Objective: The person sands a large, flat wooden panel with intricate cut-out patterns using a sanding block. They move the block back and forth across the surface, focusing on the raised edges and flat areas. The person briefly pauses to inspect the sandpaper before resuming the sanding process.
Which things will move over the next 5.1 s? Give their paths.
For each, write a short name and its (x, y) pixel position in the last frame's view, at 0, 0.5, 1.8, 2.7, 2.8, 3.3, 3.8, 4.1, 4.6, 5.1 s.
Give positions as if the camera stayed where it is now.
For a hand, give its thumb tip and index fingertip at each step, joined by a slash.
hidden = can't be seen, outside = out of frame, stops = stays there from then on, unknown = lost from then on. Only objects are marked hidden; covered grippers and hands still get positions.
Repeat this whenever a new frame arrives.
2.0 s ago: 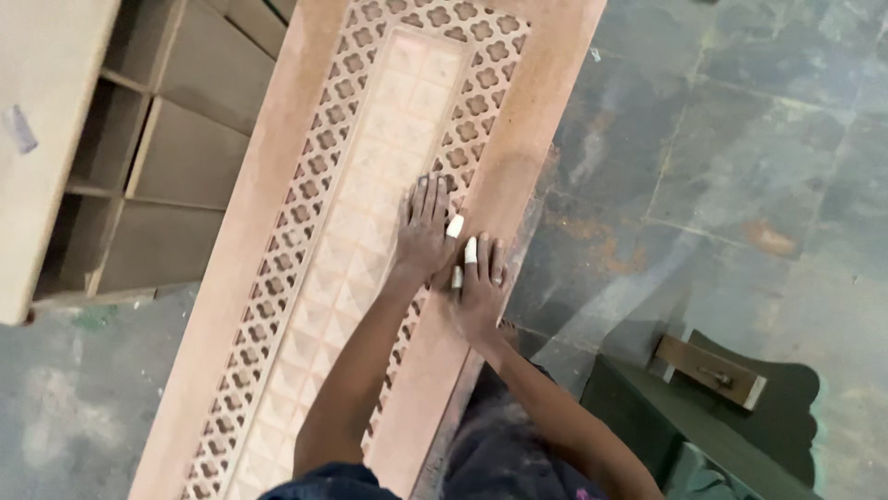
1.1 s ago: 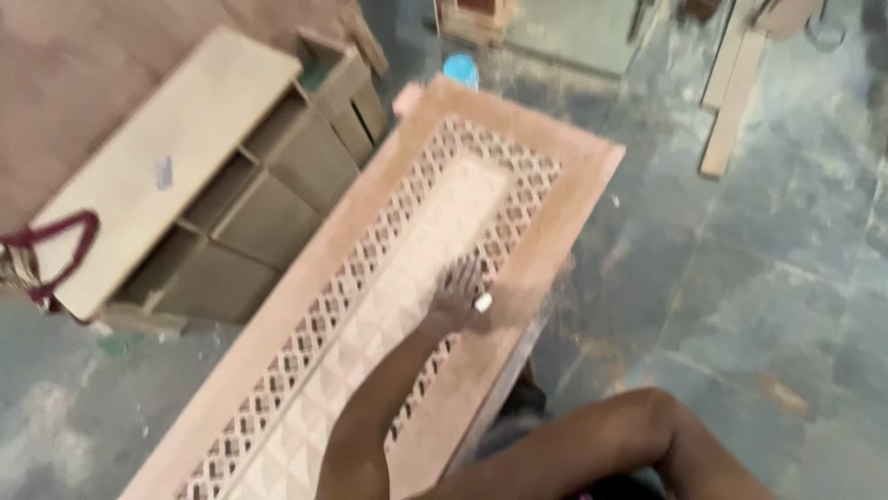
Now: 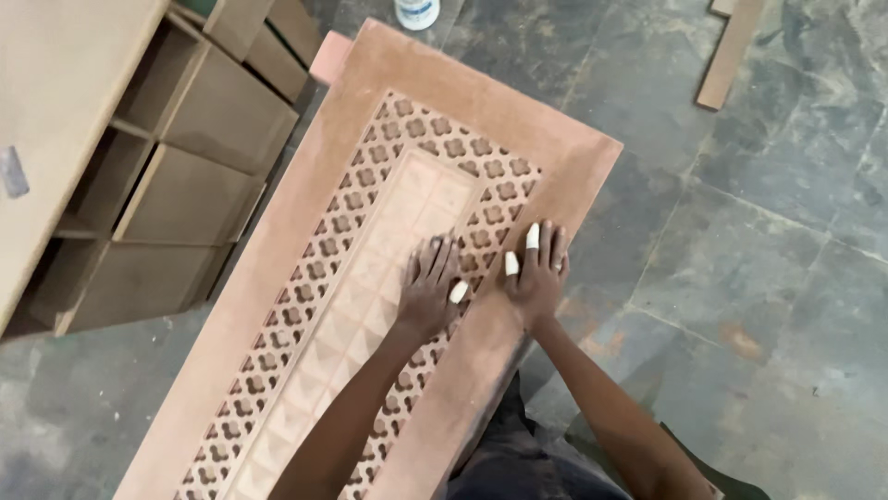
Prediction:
folded grey sandpaper: (437, 246) (436, 238) (467, 282) (479, 274) (485, 275) (503, 230) (495, 239) (497, 225) (465, 236) (440, 209)
left hand: (466, 284)/(456, 239) (470, 273)/(445, 235) (488, 326)/(481, 288) (500, 312)/(497, 274) (508, 304)/(504, 266) (522, 287)/(517, 243) (507, 285)/(503, 248) (505, 279)/(500, 240) (484, 262)/(477, 224) (477, 240)/(463, 198)
right hand: (512, 252)/(538, 224) (513, 252)/(534, 224) (529, 245)/(534, 218) (529, 248)/(528, 227) (530, 249)/(529, 227) (545, 261)/(544, 223) stops

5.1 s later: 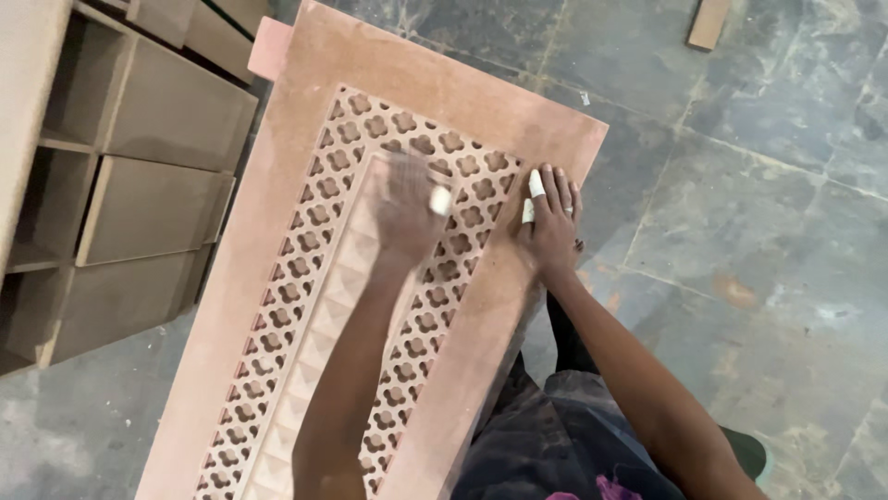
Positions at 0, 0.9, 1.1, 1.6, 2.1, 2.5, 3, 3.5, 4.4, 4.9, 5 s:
folded grey sandpaper: (402, 173) (341, 128) (336, 132) (424, 204) (465, 243) (477, 207) (454, 264) (448, 253) (441, 297) (453, 267) (448, 288)
left hand: (452, 200)/(426, 155) (373, 150)/(339, 119) (380, 153)/(350, 121) (449, 248)/(435, 208) (497, 281)/(485, 238) (503, 260)/(494, 216) (484, 298)/(476, 257) (477, 296)/(466, 256) (473, 337)/(460, 298) (488, 322)/(467, 278) (490, 324)/(467, 279)
right hand: (533, 213)/(536, 170) (524, 213)/(532, 173) (524, 214)/(532, 172) (533, 216)/(534, 174) (539, 211)/(543, 170) (536, 214)/(540, 169) (541, 207)/(545, 162) (542, 201)/(541, 159) (554, 195)/(555, 151) (555, 185)/(562, 142) (549, 183)/(558, 148)

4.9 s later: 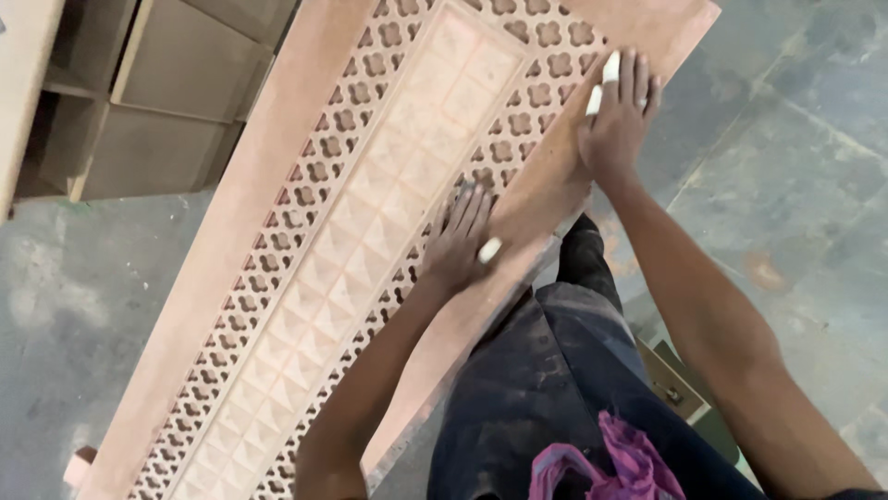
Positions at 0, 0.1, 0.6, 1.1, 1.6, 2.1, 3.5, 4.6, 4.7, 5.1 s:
folded grey sandpaper: (470, 192) (462, 213) (468, 185) (470, 215) (482, 204) (434, 295) (346, 414) (344, 367) (341, 370) (355, 355)
left hand: (499, 254)/(483, 205) (500, 256)/(483, 206) (500, 237)/(483, 192) (495, 267)/(487, 225) (505, 257)/(499, 216) (473, 330)/(457, 287) (377, 391)/(338, 405) (376, 367)/(330, 370) (376, 364)/(335, 363) (397, 350)/(361, 345)
right hand: (595, 115)/(614, 63) (589, 111)/(607, 70) (553, 152)/(572, 112) (557, 152)/(573, 113) (556, 157)/(569, 122) (543, 164)/(555, 123) (530, 138)/(541, 102) (498, 177)/(495, 136) (464, 229)/(443, 192) (411, 329)/(382, 299)

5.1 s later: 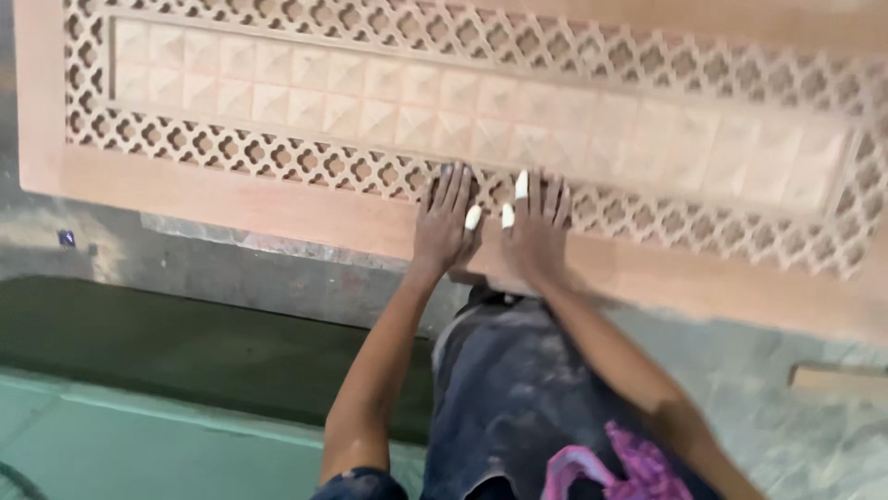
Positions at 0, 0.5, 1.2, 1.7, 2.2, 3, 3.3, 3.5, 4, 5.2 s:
folded grey sandpaper: (451, 174) (453, 179) (356, 81) (365, 58) (360, 53) (336, 111) (271, 114) (269, 126) (158, 122) (121, 66)
left hand: (478, 216)/(465, 177) (464, 215)/(451, 169) (394, 114)/(364, 71) (389, 98)/(372, 57) (385, 102)/(371, 61) (366, 155)/(345, 106) (311, 169)/(277, 119) (285, 167)/(267, 121) (192, 160)/(162, 121) (163, 96)/(119, 54)
right hand: (505, 221)/(524, 180) (513, 227)/(530, 191) (503, 218)/(532, 188) (502, 211)/(536, 180) (508, 204)/(545, 180) (508, 215)/(550, 177) (520, 205)/(552, 172) (535, 214)/(560, 184) (386, 188)/(401, 189) (300, 158)/(332, 131)

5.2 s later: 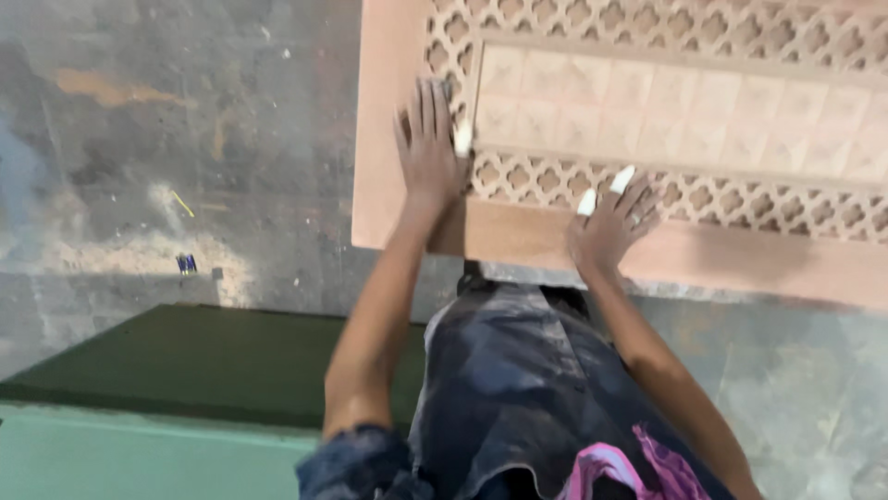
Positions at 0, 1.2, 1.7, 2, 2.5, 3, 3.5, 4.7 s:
folded grey sandpaper: (436, 94) (527, 219) (535, 211) (505, 209) (560, 218) (581, 249) (752, 313) (761, 343)
left hand: (471, 127)/(438, 82) (521, 274)/(533, 225) (550, 256)/(541, 210) (549, 239)/(509, 201) (583, 251)/(552, 224) (589, 252)/(569, 251) (732, 330)/(752, 301) (731, 312)/(746, 310)
right hand: (590, 194)/(635, 169) (633, 223)/(639, 198) (687, 269)/(704, 251) (740, 303)/(746, 285) (704, 284)/(713, 256) (692, 288)/(687, 264) (752, 285)/(742, 269) (789, 327)/(791, 318)

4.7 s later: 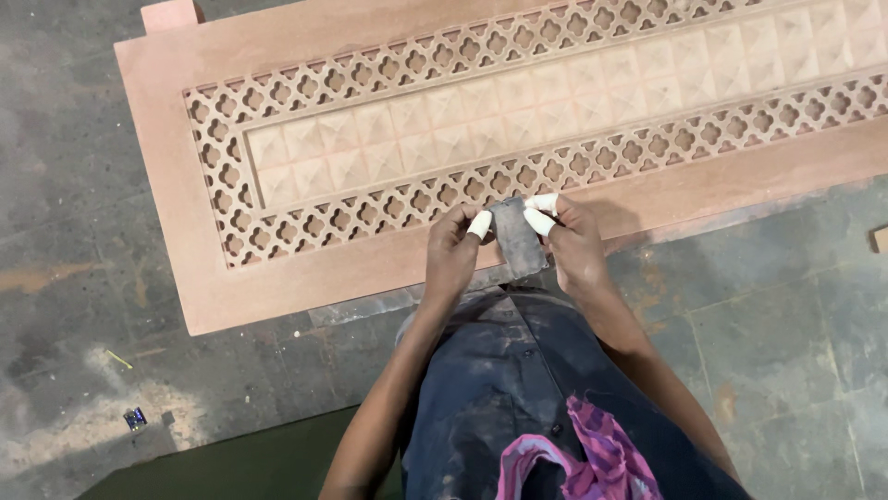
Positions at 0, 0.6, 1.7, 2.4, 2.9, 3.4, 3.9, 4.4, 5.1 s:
folded grey sandpaper: (518, 237) (502, 226) (466, 240) (394, 258) (386, 259) (382, 252) (393, 266) stops
left hand: (484, 223)/(491, 216) (482, 229)/(477, 210) (457, 251)/(466, 242) (389, 277)/(340, 269) (356, 293)/(360, 277) (362, 312)/(350, 274) (378, 318)/(365, 283) (370, 315)/(362, 289) (369, 314)/(362, 292)
right hand: (528, 215)/(524, 207) (525, 226)/(523, 203) (486, 249)/(470, 217) (426, 244)/(393, 224) (424, 215)/(398, 189) (428, 212)/(397, 179) (439, 226)/(406, 196) (440, 225)/(410, 195) (443, 231)/(411, 203)

